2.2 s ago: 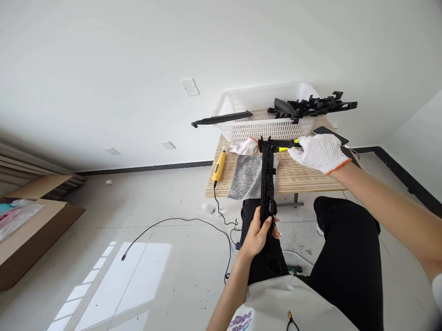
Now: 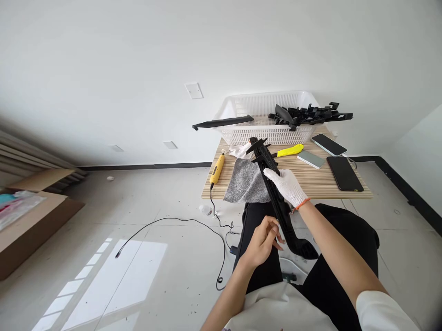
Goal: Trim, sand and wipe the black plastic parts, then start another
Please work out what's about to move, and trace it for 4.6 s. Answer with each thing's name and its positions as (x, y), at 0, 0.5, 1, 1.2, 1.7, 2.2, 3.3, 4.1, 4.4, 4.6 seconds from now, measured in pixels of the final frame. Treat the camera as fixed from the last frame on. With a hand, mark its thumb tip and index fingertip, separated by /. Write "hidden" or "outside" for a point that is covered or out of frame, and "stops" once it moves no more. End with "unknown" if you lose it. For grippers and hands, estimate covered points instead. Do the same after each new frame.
long black plastic part: (278, 200) (265, 198) stops
black caliper: (265, 158) (270, 152) (280, 149) (281, 150) (279, 154) (279, 155) (277, 154) (276, 159) (274, 170) (275, 170)
left hand: (279, 225)/(280, 227) (273, 224)/(271, 217) (270, 227)/(271, 222) (271, 226)/(271, 222) (272, 226)/(270, 224) (272, 225)/(270, 225) (271, 226)/(270, 223) stops
right hand: (262, 171)/(277, 182) (268, 163)/(279, 180) (290, 157)/(301, 162) (293, 156)/(304, 159) (296, 156)/(305, 157) (293, 156)/(303, 157) (291, 156)/(301, 155) (288, 163)/(300, 166) (287, 171)/(297, 172) (289, 171)/(299, 169)

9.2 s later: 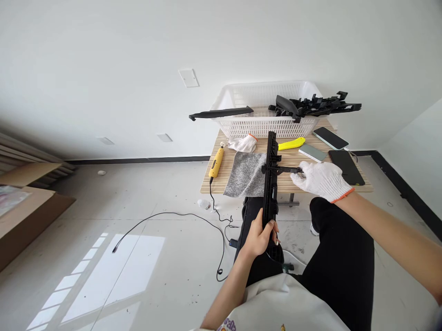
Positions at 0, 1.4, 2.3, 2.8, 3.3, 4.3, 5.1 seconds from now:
long black plastic part: (271, 191) (268, 190) (261, 177) (260, 178) (262, 179) stops
black caliper: (282, 169) (279, 169) (268, 149) (277, 164) (276, 166) stops
left hand: (275, 219)/(272, 218) (274, 218)/(271, 219) (275, 221)/(269, 211) stops
right hand: (294, 172)/(305, 170) (282, 176)/(297, 179) (267, 167)/(277, 174) (292, 164)/(294, 157) (292, 166)/(296, 163) (289, 168)/(303, 172) (290, 169)/(304, 171)

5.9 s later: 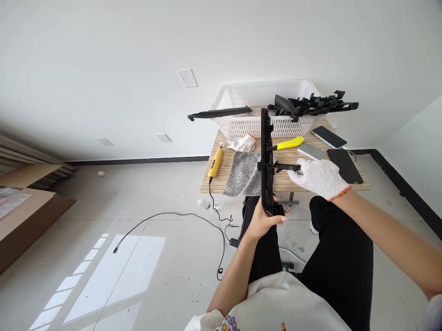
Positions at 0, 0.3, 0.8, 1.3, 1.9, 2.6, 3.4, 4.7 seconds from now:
black caliper: (279, 166) (278, 166) (277, 168) (278, 168) (277, 167) (277, 167) (277, 175) (275, 180)
right hand: (292, 169)/(302, 169) (293, 168)/(302, 169) (291, 169)/(302, 169) (290, 168)/(302, 169) (293, 166)/(301, 168) (290, 167)/(302, 169) (293, 174)/(301, 175) (290, 179)/(300, 181)

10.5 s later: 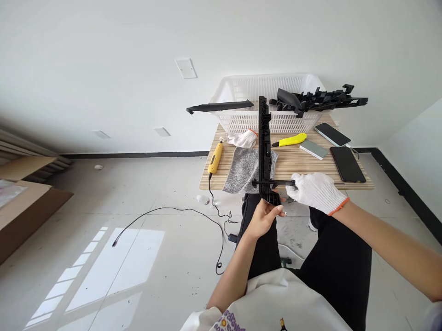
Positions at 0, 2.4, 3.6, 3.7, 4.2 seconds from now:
black caliper: (275, 183) (274, 170) (275, 165) (275, 164) (273, 156)
right hand: (292, 183)/(299, 184) (288, 170)/(299, 171) unknown

